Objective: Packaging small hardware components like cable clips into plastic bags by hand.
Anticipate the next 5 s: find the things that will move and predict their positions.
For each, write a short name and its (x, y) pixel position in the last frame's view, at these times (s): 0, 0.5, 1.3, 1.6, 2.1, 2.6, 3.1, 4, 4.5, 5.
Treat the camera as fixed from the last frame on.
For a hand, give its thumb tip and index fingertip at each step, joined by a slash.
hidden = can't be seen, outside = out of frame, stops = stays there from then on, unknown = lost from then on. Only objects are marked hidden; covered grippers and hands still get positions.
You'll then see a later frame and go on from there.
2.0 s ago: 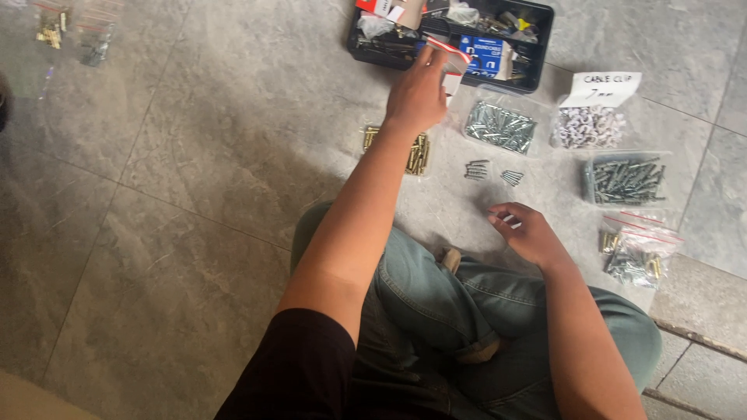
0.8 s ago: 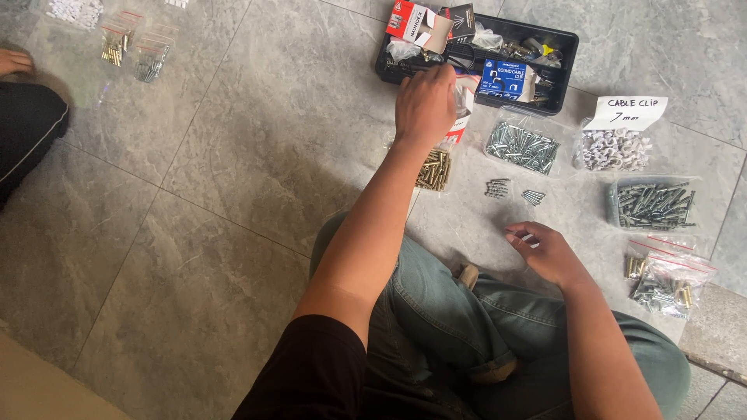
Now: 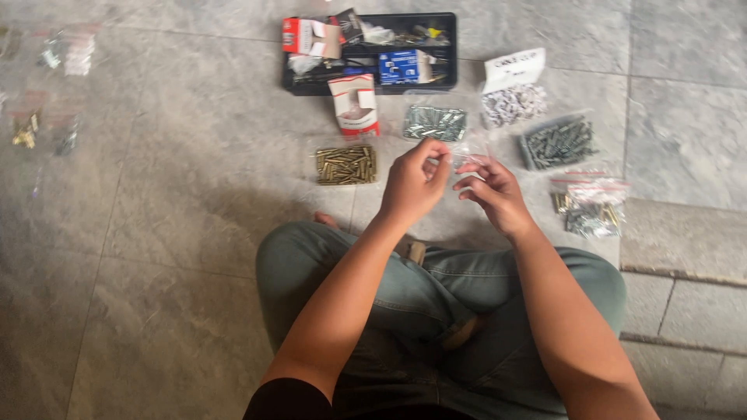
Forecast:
small clear zip bag: (467, 152) (473, 156) (449, 154) (451, 161) (453, 167) (457, 175) (456, 183) (454, 171) (452, 170) (446, 176)
left hand: (447, 159)/(447, 152) (452, 166)/(450, 163) (437, 151)/(434, 153) (442, 152)/(440, 156) (459, 162)/(453, 158) (456, 167)/(448, 163) (470, 182)/(451, 148) (435, 146)/(412, 132) (457, 163)/(448, 157) (430, 143)/(425, 141)
right hand: (476, 181)/(468, 160) (480, 163)/(482, 161) (466, 170)/(466, 167) (459, 175)/(460, 169) (463, 174)/(465, 165) (461, 179)/(469, 165) (466, 175)/(466, 171) (467, 171)/(464, 171) (465, 173)/(463, 177) (464, 176)/(462, 180)

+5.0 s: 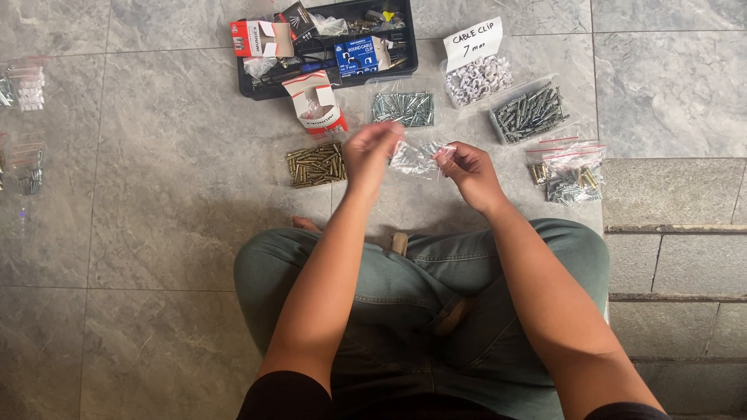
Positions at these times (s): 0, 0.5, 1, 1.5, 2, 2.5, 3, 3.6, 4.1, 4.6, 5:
small clear zip bag: (420, 159) (432, 150) (437, 158) (432, 155) (437, 155) (434, 157) (437, 172) (391, 134) (399, 134) (406, 139) (416, 143)
small silver screw: hidden hidden hidden hidden hidden hidden hidden hidden (433, 158) (436, 135) (425, 133)
left hand: (399, 126)/(395, 125) (391, 127)/(380, 125) (448, 169)/(438, 153) (428, 157)/(427, 154) (426, 154)/(433, 153) (429, 156)/(427, 165) (430, 179)/(447, 148) (400, 123)/(402, 122) (411, 122)/(411, 120) (425, 137)/(419, 127) (433, 143)/(430, 138)
right hand: (438, 156)/(437, 161) (447, 146)/(447, 139) (438, 151)/(452, 141) (437, 153)/(440, 150) (438, 175)/(437, 135) (436, 170)/(433, 133) (478, 144)/(425, 148) (433, 167)/(427, 147) (427, 163)/(430, 154) (434, 136)/(440, 126) (425, 140)/(431, 124)

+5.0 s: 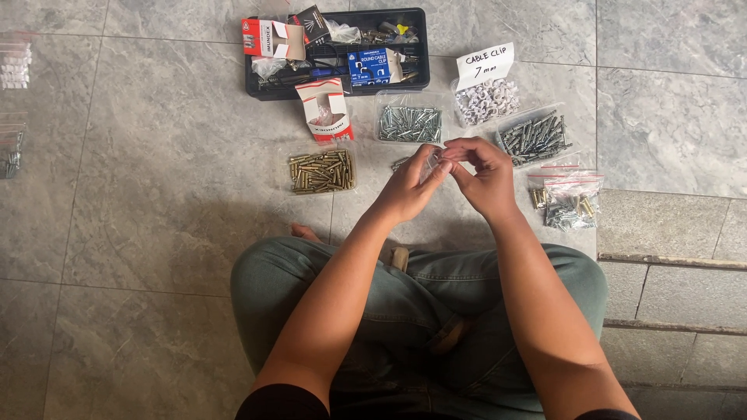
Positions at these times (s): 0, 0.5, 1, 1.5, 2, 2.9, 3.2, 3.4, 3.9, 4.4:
small silver screw: hidden hidden hidden hidden hidden (452, 141) (438, 158) hidden hidden hidden
left hand: (449, 165)/(445, 158) (419, 143)/(435, 145) (419, 139)/(435, 147) (449, 164)/(447, 162) (422, 145)/(437, 141) (448, 164)/(437, 155) (454, 175)/(441, 158) (453, 168)/(446, 157) (426, 145)/(444, 148) (398, 133)/(441, 143)
right hand: (440, 159)/(447, 144) (455, 163)/(452, 154) (456, 149)/(454, 150) (443, 155)/(442, 159) (445, 162)/(446, 157) (462, 141)/(462, 133) (442, 156)/(440, 156) (449, 163)/(442, 156) (454, 146)/(454, 141) (436, 185)/(440, 181)

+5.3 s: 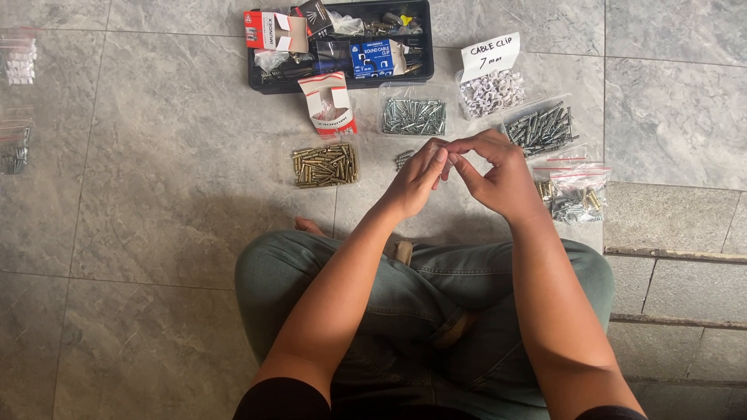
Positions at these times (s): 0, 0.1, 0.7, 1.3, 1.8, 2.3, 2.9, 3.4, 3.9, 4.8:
small clear zip bag: (445, 162) (440, 160) (415, 150) (435, 158) (423, 155) (392, 147) (400, 146) (414, 148) (440, 152) (412, 149)
left hand: (443, 148)/(456, 152) (433, 142)/(454, 147) (393, 127)/(439, 133) (426, 138)/(451, 145) (413, 129)/(443, 137) (384, 131)/(424, 127) (381, 125)/(418, 126) (398, 127)/(429, 128) (430, 142)/(448, 144) (391, 124)/(428, 125)
right hand: (450, 156)/(447, 147) (459, 142)/(456, 136) (432, 183)/(436, 179) (476, 138)/(476, 135) (453, 128)/(441, 126) (416, 184)/(417, 174) (421, 180)/(425, 181) (437, 143)/(444, 130) (447, 145)/(442, 143) (413, 182)/(418, 169)

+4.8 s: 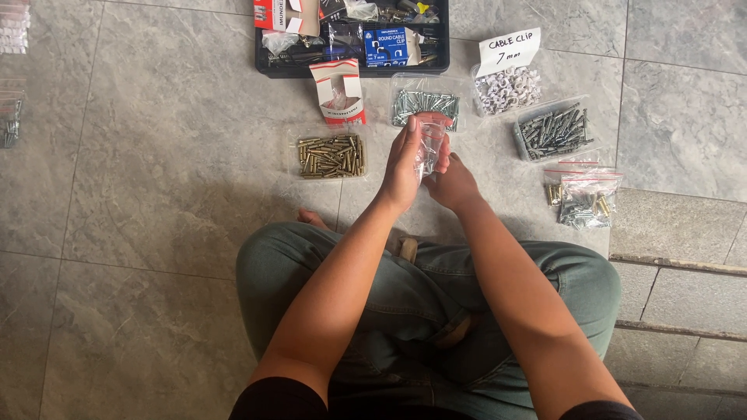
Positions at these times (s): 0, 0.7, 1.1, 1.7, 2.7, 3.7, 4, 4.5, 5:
small clear zip bag: (431, 145) (441, 149) (457, 155) (436, 150) (434, 148) (453, 156) (437, 151) (439, 151) (464, 155)
left hand: (412, 118)/(448, 120) (432, 125)/(459, 130) (456, 140)/(470, 145) (427, 121)/(458, 130) (425, 119)/(456, 128) (445, 135)/(467, 142) (427, 125)/(459, 129) (428, 124)/(459, 128) (455, 142)/(472, 145)
right hand: (424, 178)/(429, 164) (456, 139)/(464, 125) (464, 147)/(466, 139) (437, 169)/(444, 158) (443, 159)/(446, 150) (473, 138)/(470, 138) (439, 177)/(446, 168) (452, 163)/(456, 157) (466, 147)/(467, 151)

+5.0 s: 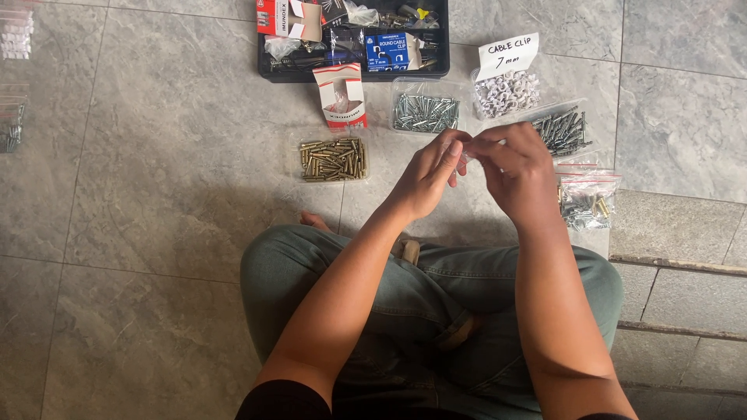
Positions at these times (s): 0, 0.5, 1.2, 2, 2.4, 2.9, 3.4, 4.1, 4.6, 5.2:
small clear zip bag: (465, 155) (440, 150) (438, 151) (457, 165) (475, 160) (488, 163) (527, 165) (484, 167) (482, 158) (476, 167)
left hand: (455, 143)/(472, 145) (429, 124)/(461, 126) (430, 128)/(457, 127) (456, 143)/(478, 144) (479, 167)/(488, 151) (449, 163)/(458, 116) (436, 142)/(446, 114) (477, 155)/(478, 150) (470, 148)/(474, 145) (472, 159)/(467, 162)
right hand: (467, 147)/(468, 151) (435, 173)/(442, 165) (476, 137)/(480, 131) (467, 172)/(469, 160) (486, 161)/(500, 145) (509, 161)/(520, 160) (529, 153)/(534, 155) (484, 163)/(498, 161) (495, 148)/(506, 149) (475, 158)/(483, 164)

